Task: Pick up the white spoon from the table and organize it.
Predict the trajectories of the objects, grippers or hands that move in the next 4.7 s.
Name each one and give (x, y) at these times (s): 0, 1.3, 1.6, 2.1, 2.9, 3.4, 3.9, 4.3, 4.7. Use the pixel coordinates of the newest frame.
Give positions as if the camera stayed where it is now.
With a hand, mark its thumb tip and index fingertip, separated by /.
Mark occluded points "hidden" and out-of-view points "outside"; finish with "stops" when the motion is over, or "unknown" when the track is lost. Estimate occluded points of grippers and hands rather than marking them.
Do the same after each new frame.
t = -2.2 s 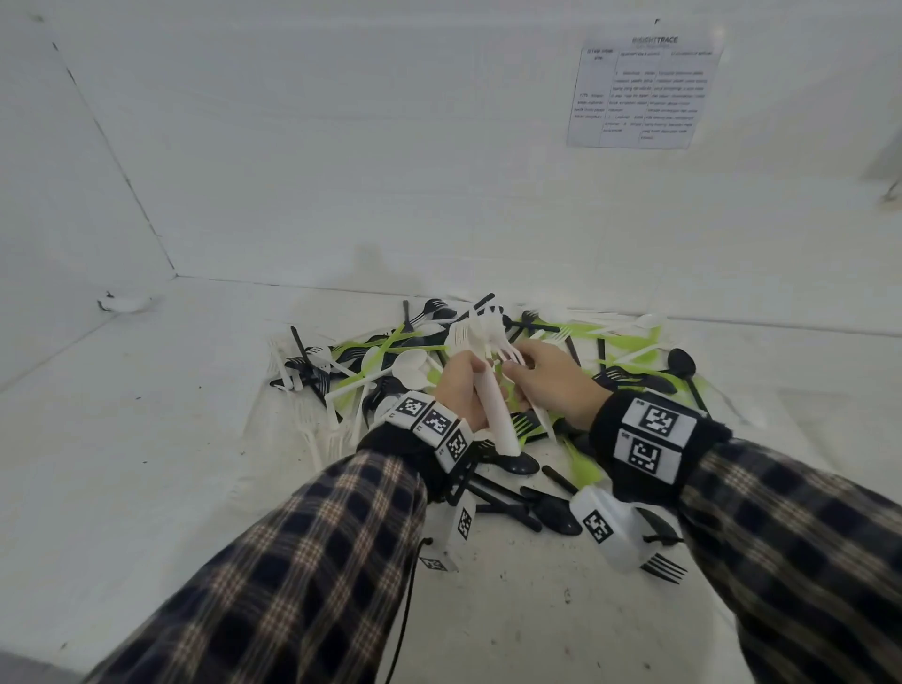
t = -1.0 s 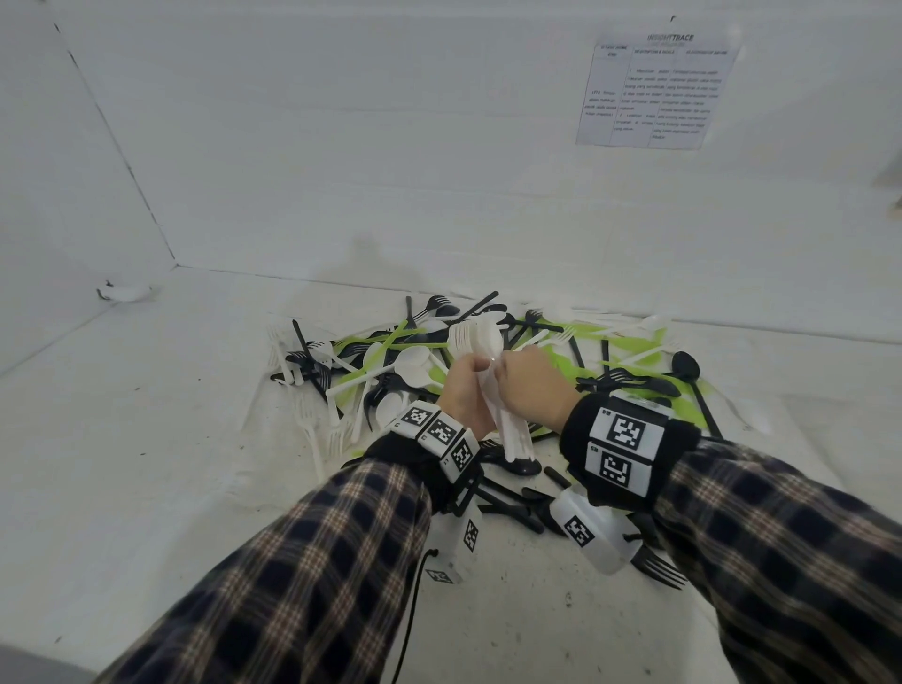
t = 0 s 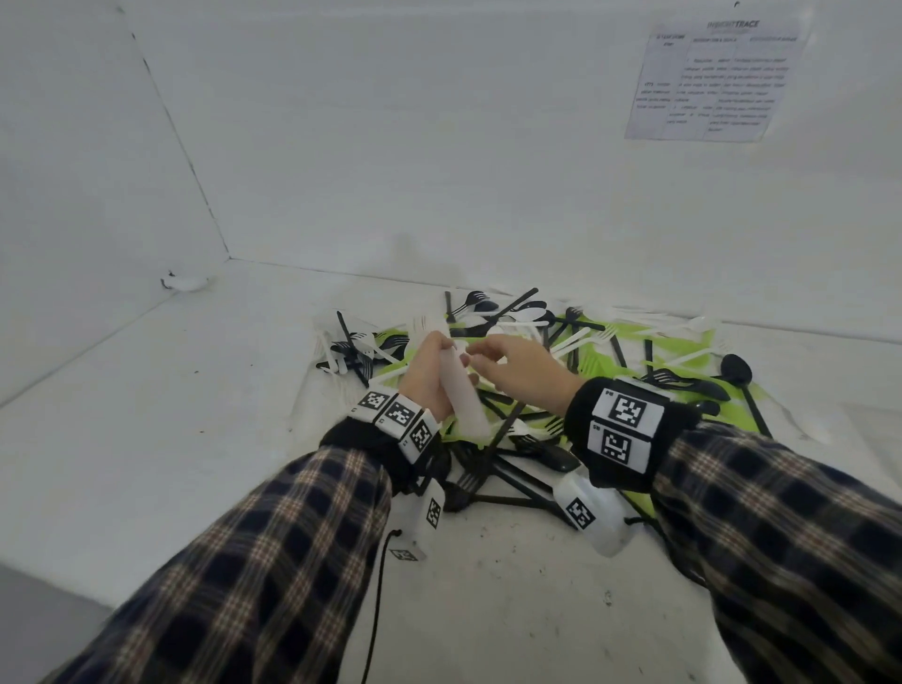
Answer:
stack of white plastic cutlery: (454, 377) (367, 382) (370, 379) (373, 378) (381, 378) (382, 386) (390, 387) (387, 382) (385, 379)
few white plastic spoons: hidden (437, 357) (440, 356) (438, 364) (431, 347) (438, 375) (486, 323) (454, 355) (454, 345)
left hand: (456, 344)/(467, 353) (376, 355)/(372, 363) (379, 352)/(377, 361) (381, 352)/(381, 361) (390, 352)/(390, 360) (391, 359)/(391, 368) (400, 359)/(399, 369) (397, 355)/(397, 364) (393, 353)/(394, 363)
right hand: (469, 353)/(464, 350) (451, 373)/(465, 386) (450, 360)/(463, 384) (433, 402)/(449, 402) (449, 379)/(448, 386) (463, 391)/(456, 397) (498, 351)/(500, 339) (463, 364)/(476, 373) (481, 364)/(481, 367)

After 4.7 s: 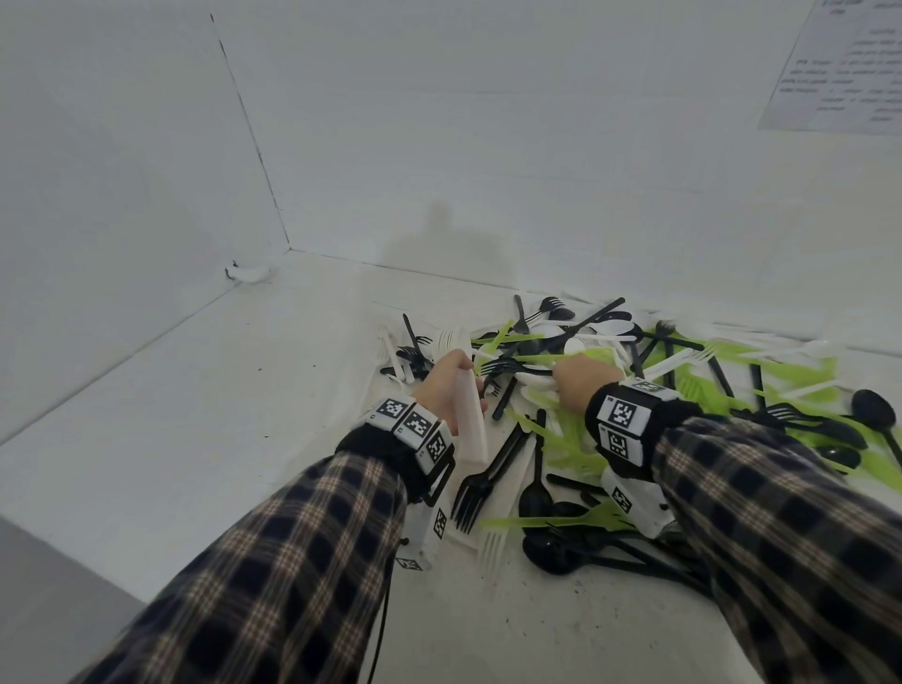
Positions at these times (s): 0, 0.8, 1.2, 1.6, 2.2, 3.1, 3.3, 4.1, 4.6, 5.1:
stack of white plastic cutlery: (465, 396) (489, 393) (493, 391) (487, 389) (478, 384) (525, 392) (569, 400) (637, 437) (652, 455) (679, 473)
few white plastic spoons: (539, 361) (541, 339) (536, 343) (512, 373) (512, 375) (584, 338) (600, 356) (678, 391) (697, 406) hidden
left hand: (475, 368)/(476, 379) (500, 364)/(501, 374) (504, 363)/(506, 374) (496, 359)/(501, 372) (486, 356)/(490, 367) (537, 370)/(534, 378) (578, 370)/(590, 387) (646, 421)/(675, 419) (664, 438)/(683, 440) (696, 460)/(740, 461)
right hand: (567, 384)/(565, 386) (540, 355)/(551, 365) (539, 365)/(545, 376) (534, 389)/(513, 377) (512, 397)/(519, 387) (577, 358)/(585, 352) (594, 383)/(608, 399) (658, 413)/(666, 419) (681, 429)/(676, 418) (695, 446)/(692, 436)

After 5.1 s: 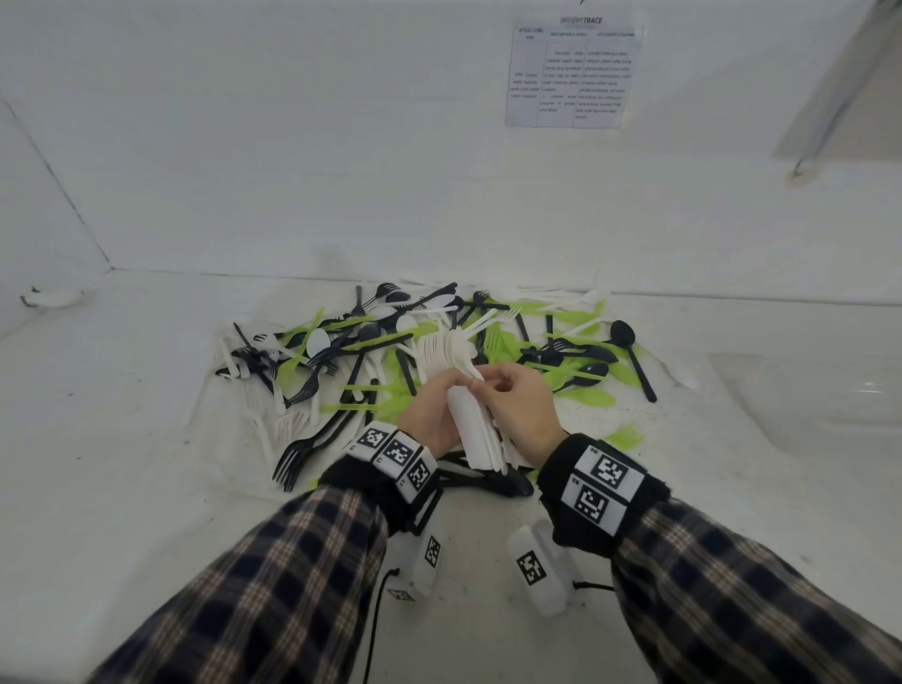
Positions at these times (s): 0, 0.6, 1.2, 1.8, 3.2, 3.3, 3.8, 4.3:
stack of white plastic cutlery: (462, 399) (465, 396) (456, 385) (365, 379) (254, 375) (257, 373) (266, 371) (258, 370)
white plastic spoons: hidden hidden hidden hidden hidden hidden (357, 332) (391, 298)
left hand: (471, 385)/(502, 380) (473, 382)/(501, 380) (462, 370)/(492, 367) (371, 354)/(394, 356) (267, 345)/(261, 356) (270, 344)/(265, 353) (281, 344)/(274, 352) (273, 342)/(268, 348)
right hand: (470, 375)/(472, 370) (465, 373)/(473, 368) (466, 361)/(470, 359) (371, 359)/(367, 354) (345, 354)/(354, 351) (356, 357)/(365, 349) (352, 354)/(373, 343) (386, 300)/(397, 304)

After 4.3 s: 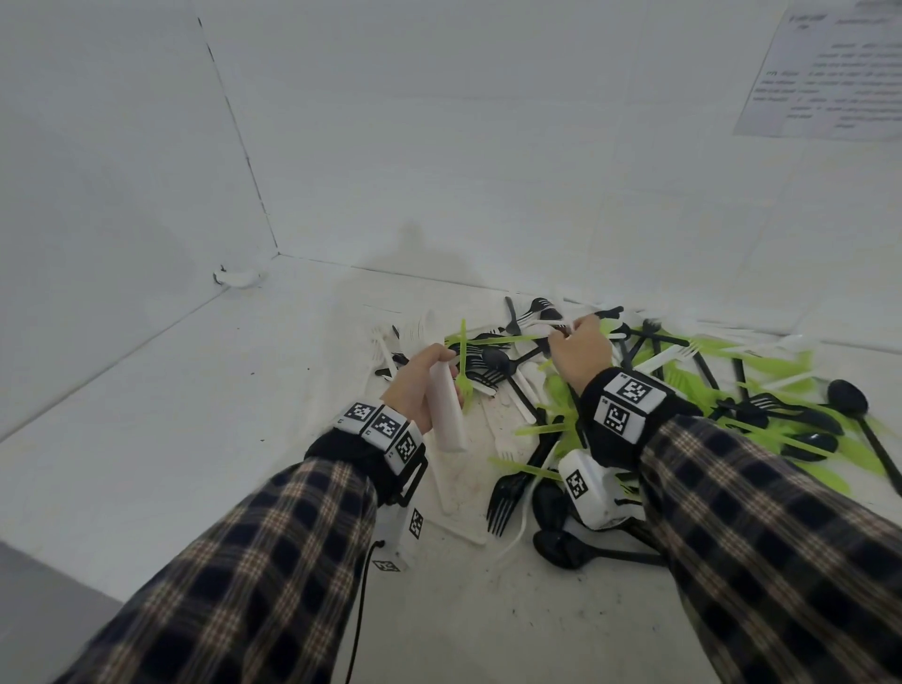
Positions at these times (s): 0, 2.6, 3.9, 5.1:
stack of white plastic cutlery: (440, 385) (573, 382) (648, 404) (793, 423)
white plastic spoons: (571, 322) (605, 336) hidden hidden
left hand: (457, 357)/(452, 364) (599, 360)/(578, 365) (662, 385)/(674, 394) (818, 405)/(817, 411)
right hand: (568, 324)/(574, 328) (585, 362)/(595, 383) (671, 385)/(663, 382) outside

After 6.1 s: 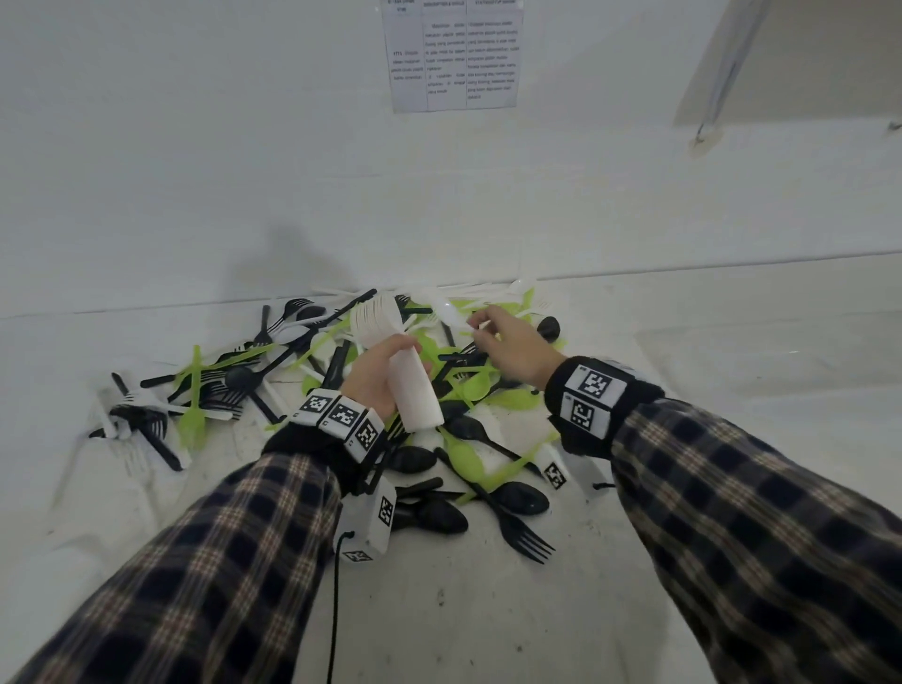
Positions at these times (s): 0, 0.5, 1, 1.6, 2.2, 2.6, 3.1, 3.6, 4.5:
stack of white plastic cutlery: (402, 362) (358, 378) (279, 379) (270, 371) (269, 373) (259, 371) stops
small bunch of white spoons: hidden hidden (391, 302) (334, 356) (319, 366) (321, 320) (360, 312) (325, 319) (325, 334)
left hand: (419, 343)/(417, 354) (368, 362)/(389, 359) (296, 362)/(293, 372) (279, 353)/(281, 357) (284, 355)/(283, 360) (270, 352)/(270, 359) (267, 355)/(266, 360) (269, 356)/(270, 361) (273, 356)/(275, 359)
right hand: (474, 327)/(467, 323) (372, 353)/(370, 350) (398, 313)/(399, 323) (338, 366)/(358, 377) (332, 378)/(344, 380) (326, 365)/(341, 367) (366, 338)/(361, 352) (327, 348)/(321, 355) (321, 366)/(320, 367)

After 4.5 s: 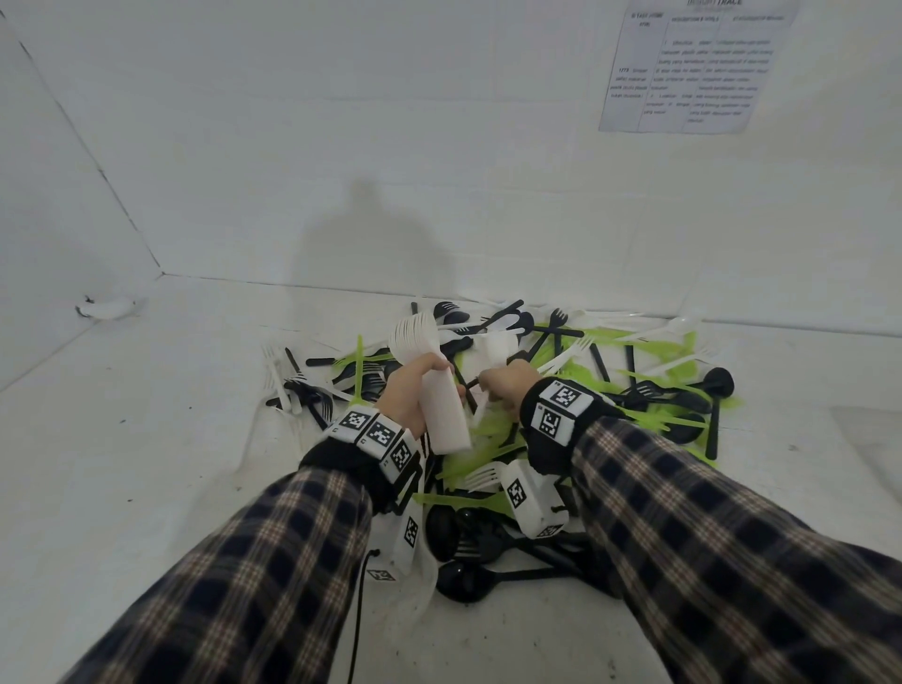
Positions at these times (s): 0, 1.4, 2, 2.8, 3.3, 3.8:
stack of white plastic cutlery: (437, 384) (457, 385) (489, 385) (485, 385) (484, 386) (492, 394)
small bunch of white spoons: (495, 351) (543, 354) (508, 346) (523, 336) (502, 350) hidden
left hand: (450, 367)/(451, 371) (471, 371)/(471, 377) (503, 369)/(504, 374) (505, 368)/(486, 374) (499, 373)/(491, 370) (508, 391)/(506, 373)
right hand: (482, 382)/(488, 385) (560, 362)/(565, 365) (502, 374)/(500, 389) (519, 358)/(519, 354) (506, 371)/(504, 386) (516, 380)/(499, 371)

